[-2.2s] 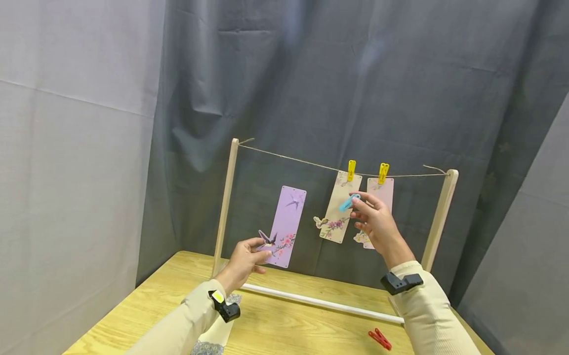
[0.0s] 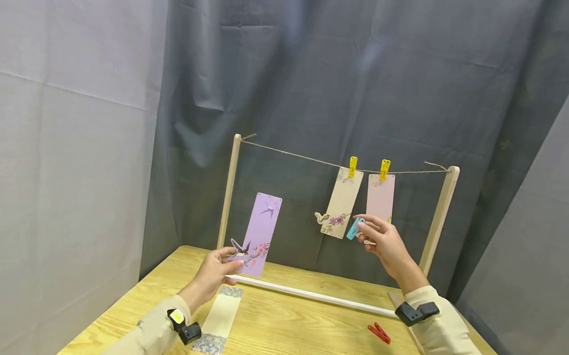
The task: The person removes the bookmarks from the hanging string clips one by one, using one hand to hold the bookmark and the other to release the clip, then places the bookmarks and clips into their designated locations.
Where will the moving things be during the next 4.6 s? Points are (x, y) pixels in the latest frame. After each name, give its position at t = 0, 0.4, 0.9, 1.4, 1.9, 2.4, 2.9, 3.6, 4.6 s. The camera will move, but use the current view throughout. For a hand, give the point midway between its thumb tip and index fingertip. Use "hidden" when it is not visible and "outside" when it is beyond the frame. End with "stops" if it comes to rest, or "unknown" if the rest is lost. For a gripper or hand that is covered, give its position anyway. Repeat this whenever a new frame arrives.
purple bookmark with swallows and blossoms: (260, 235) (259, 242) (252, 250) (244, 269) (241, 276) (240, 285) (233, 298) (231, 308) (225, 321)
light blue clothespin: (355, 229) (358, 237) (363, 248) (369, 273) (371, 291) (397, 307) (395, 322) (394, 329) (393, 331)
left hand: (251, 254) (249, 260) (240, 268) (235, 288) (232, 295) (230, 303) (226, 313) (224, 308) (224, 318)
right hand: (363, 219) (366, 226) (371, 237) (375, 261) (376, 279) (398, 301) (399, 318) (397, 322) (396, 323)

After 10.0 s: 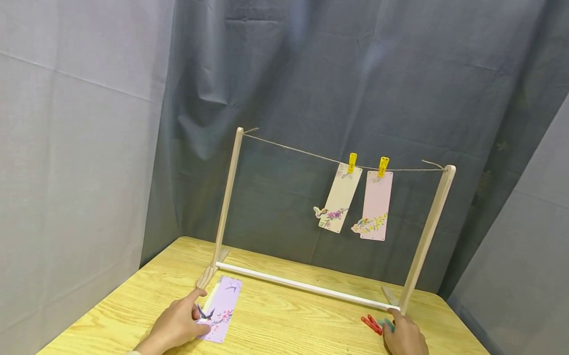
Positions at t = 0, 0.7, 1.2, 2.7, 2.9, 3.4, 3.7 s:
left hand: (219, 308) (221, 291) (232, 275) (268, 232) (273, 229) (291, 216) (309, 210)
right hand: (390, 315) (396, 310) (404, 276) (394, 217) (391, 207) (377, 173) (370, 159)

